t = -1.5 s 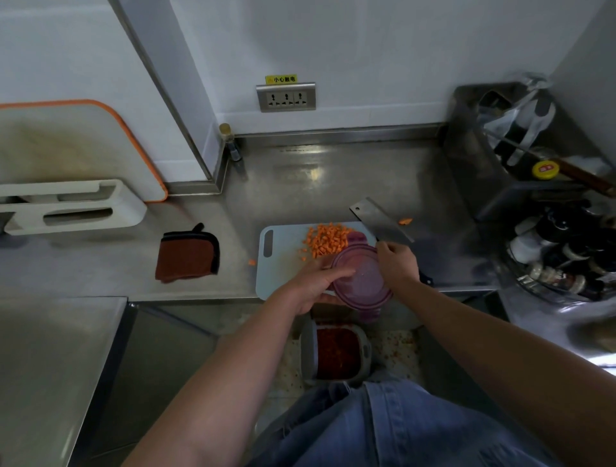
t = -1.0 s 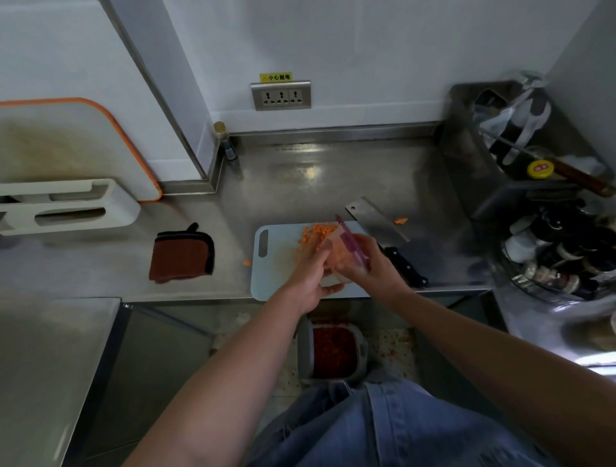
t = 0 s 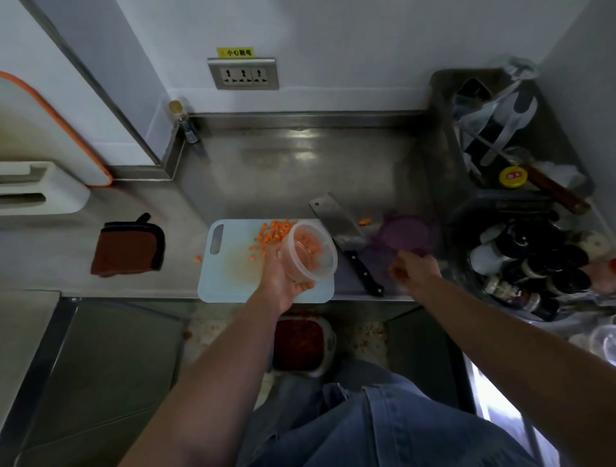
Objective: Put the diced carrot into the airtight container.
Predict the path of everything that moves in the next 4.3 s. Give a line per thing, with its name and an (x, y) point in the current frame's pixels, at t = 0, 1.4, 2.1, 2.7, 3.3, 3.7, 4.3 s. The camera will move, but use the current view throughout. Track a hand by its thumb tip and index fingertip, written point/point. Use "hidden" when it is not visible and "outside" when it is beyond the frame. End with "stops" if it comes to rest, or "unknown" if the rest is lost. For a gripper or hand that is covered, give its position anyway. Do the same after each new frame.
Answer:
clear round plastic container: (308, 251) (274, 347) (269, 344) (258, 340) (257, 302) (272, 276) (271, 265)
light blue cutting board: (267, 261) (262, 267) (262, 269) (261, 264) (270, 230) (284, 224) (273, 219)
pile of diced carrot: (280, 238) (286, 255) (285, 258) (283, 252) (296, 218) (310, 211) (297, 206)
left hand: (283, 240)/(308, 245) (266, 348)/(270, 344) (259, 349)/(262, 338) (248, 347)/(250, 336) (247, 309)/(247, 299) (267, 278)/(263, 269) (250, 252)/(258, 255)
right hand: (399, 255)/(400, 259) (304, 326)/(294, 311) (310, 308)/(312, 314) (304, 308)/(300, 289) (317, 280)/(317, 255) (329, 269)/(331, 247) (315, 261)/(318, 241)

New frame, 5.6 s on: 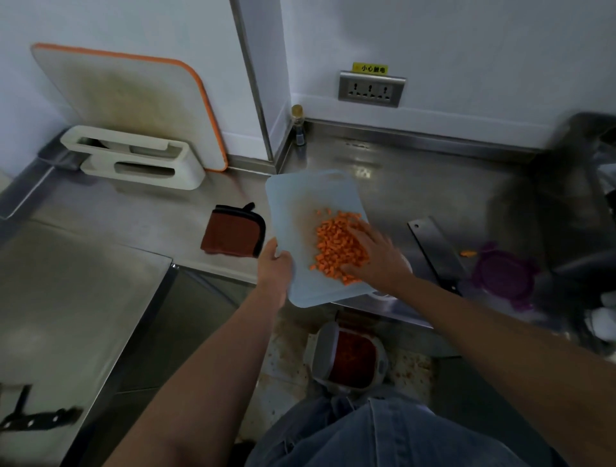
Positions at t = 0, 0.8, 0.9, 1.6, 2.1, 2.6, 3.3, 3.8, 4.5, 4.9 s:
light blue cutting board: (321, 238) (326, 233) (328, 234) (328, 227) (331, 224) (332, 216) (335, 215) (331, 215) (345, 207) (347, 204)
pile of diced carrot: (339, 247) (342, 240) (349, 237) (355, 231) (353, 228) (363, 235) (362, 219) (371, 260) (382, 274) (382, 274)
left hand: (286, 254)/(279, 237) (290, 251)/(297, 232) (292, 253)/(303, 234) (292, 245)/(302, 224) (298, 242)/(303, 222) (298, 240)/(306, 218) (302, 241)/(312, 216) (298, 236)/(308, 214) (308, 226)/(321, 204) (311, 222)/(321, 202)
right hand: (341, 264)/(349, 223) (337, 262)/(334, 227) (329, 264)/(317, 238) (370, 269)/(374, 258) (357, 243)/(349, 220) (375, 259)/(377, 245) (347, 262)/(333, 236) (374, 259)/(372, 250) (362, 232)/(359, 216) (352, 243)/(341, 220)

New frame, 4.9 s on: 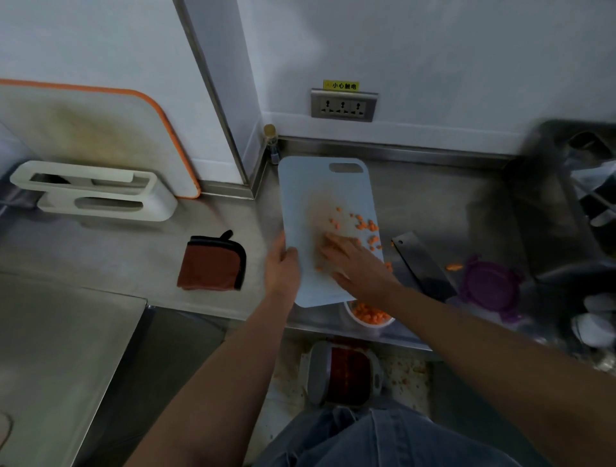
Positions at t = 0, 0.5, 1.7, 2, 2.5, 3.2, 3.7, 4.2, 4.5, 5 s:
clear round plastic container: (371, 307) (371, 307) (371, 307) (371, 307) (371, 307) (371, 307) (371, 307) (371, 307) (371, 307) (404, 300)
light blue cutting board: (329, 231) (333, 231) (326, 223) (331, 221) (327, 223) (308, 219) (293, 230) (282, 245) (298, 249) (300, 249)
pile of diced carrot: (371, 311) (371, 311) (371, 311) (371, 311) (371, 311) (371, 311) (371, 311) (371, 311) (371, 311) (411, 301)
left hand: (292, 253)/(302, 231) (296, 253)/(307, 231) (291, 251)/(294, 230) (294, 252)/(296, 229) (295, 256)/(301, 233) (281, 258)/(277, 237) (268, 268)/(257, 250) (282, 274)/(268, 261) (304, 286)/(312, 288) (371, 300)/(366, 297)
right hand: (337, 271)/(324, 247) (361, 256)/(356, 226) (370, 299)/(355, 271) (349, 298)/(327, 266) (367, 250)/(376, 210) (360, 288)/(363, 252) (364, 279)/(372, 248) (399, 298)/(402, 299) (408, 298)/(407, 302) (410, 288)/(398, 274)

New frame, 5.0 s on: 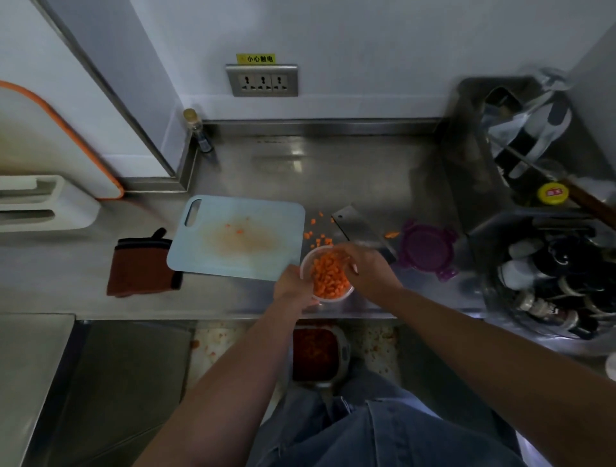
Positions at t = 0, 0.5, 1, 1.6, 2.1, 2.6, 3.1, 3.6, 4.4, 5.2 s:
clear round plastic container: (327, 274) (345, 256) (364, 268) (362, 279) (363, 276) (363, 278) (368, 279) (368, 280) (364, 281) (357, 283)
purple snap-lock lid: (426, 248) (426, 248) (430, 233) (387, 252) (409, 257) (409, 256) (431, 259) (427, 220) (356, 276) (352, 279)
pile of diced carrot: (329, 275) (352, 255) (373, 267) (368, 280) (369, 276) (367, 278) (371, 280) (372, 279) (366, 281) (357, 282)
left hand: (313, 278)/(308, 277) (321, 251)/(315, 262) (335, 263)/(328, 267) (333, 272)/(331, 274) (334, 266)/(338, 273) (332, 266)/(337, 274) (337, 276)/(340, 278) (335, 274)/(340, 276) (348, 280)/(338, 281) (356, 283)/(335, 253)
right hand: (346, 262)/(335, 249) (397, 260)/(385, 245) (421, 260)/(414, 240) (404, 226)/(396, 229) (379, 278)/(381, 254) (401, 286)/(405, 276) (428, 292)/(426, 268) (452, 227)/(449, 218) (378, 261)/(379, 255) (364, 289)/(360, 261)

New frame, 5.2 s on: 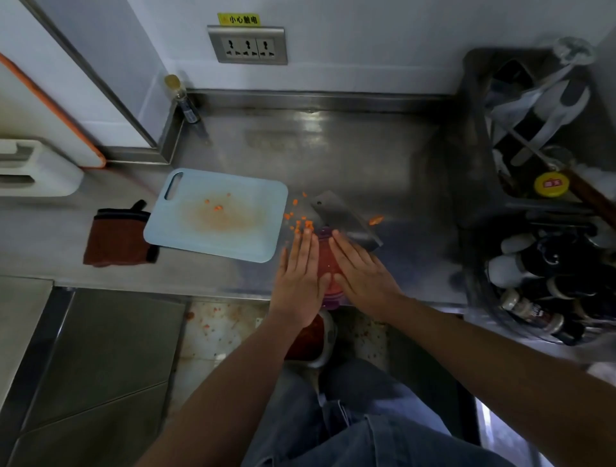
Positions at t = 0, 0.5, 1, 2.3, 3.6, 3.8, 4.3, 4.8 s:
clear round plastic container: (328, 270) (328, 270) (317, 265) (318, 265) (318, 267) (321, 266) (430, 228) (436, 226)
purple snap-lock lid: (328, 265) (316, 265) (319, 262) (318, 261) (319, 264) (322, 264) (434, 223) (440, 222)
pile of diced carrot: (328, 268) (328, 268) (317, 266) (318, 266) (317, 266) (322, 266) (430, 228) (435, 227)
left hand: (328, 269)/(310, 237) (307, 262)/(288, 235) (308, 260)/(269, 266) (306, 253)/(299, 271) (309, 255)/(296, 271) (291, 250)/(297, 275) (352, 266)/(352, 242) (352, 260)/(356, 244)
right hand: (336, 275)/(337, 247) (328, 274)/(328, 246) (329, 259)/(351, 242) (329, 303)/(314, 242) (304, 280)/(309, 233) (314, 280)/(322, 232) (438, 227)/(468, 230) (392, 241)/(387, 219)

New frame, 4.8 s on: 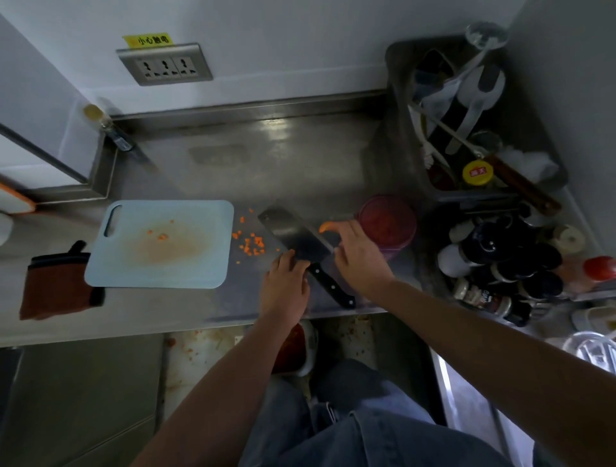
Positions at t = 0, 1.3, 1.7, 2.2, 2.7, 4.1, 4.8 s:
light blue cutting board: (162, 244) (162, 244) (162, 244) (160, 242) (160, 242) (181, 249) (176, 255)
black-handled cleaver: (302, 247) (294, 225) (323, 197) stops
left hand: (304, 272)/(307, 254) (280, 274)/(277, 255) (268, 268)/(264, 248) (235, 257)/(228, 232) (214, 258)/(206, 236) (175, 260)/(162, 236) (172, 268)/(160, 243)
right hand: (338, 248)/(330, 227) (312, 264)/(320, 253) (333, 239)/(336, 214) (313, 237)/(319, 210) (257, 254)/(271, 223) (184, 259)/(185, 232) (217, 262)/(233, 232)

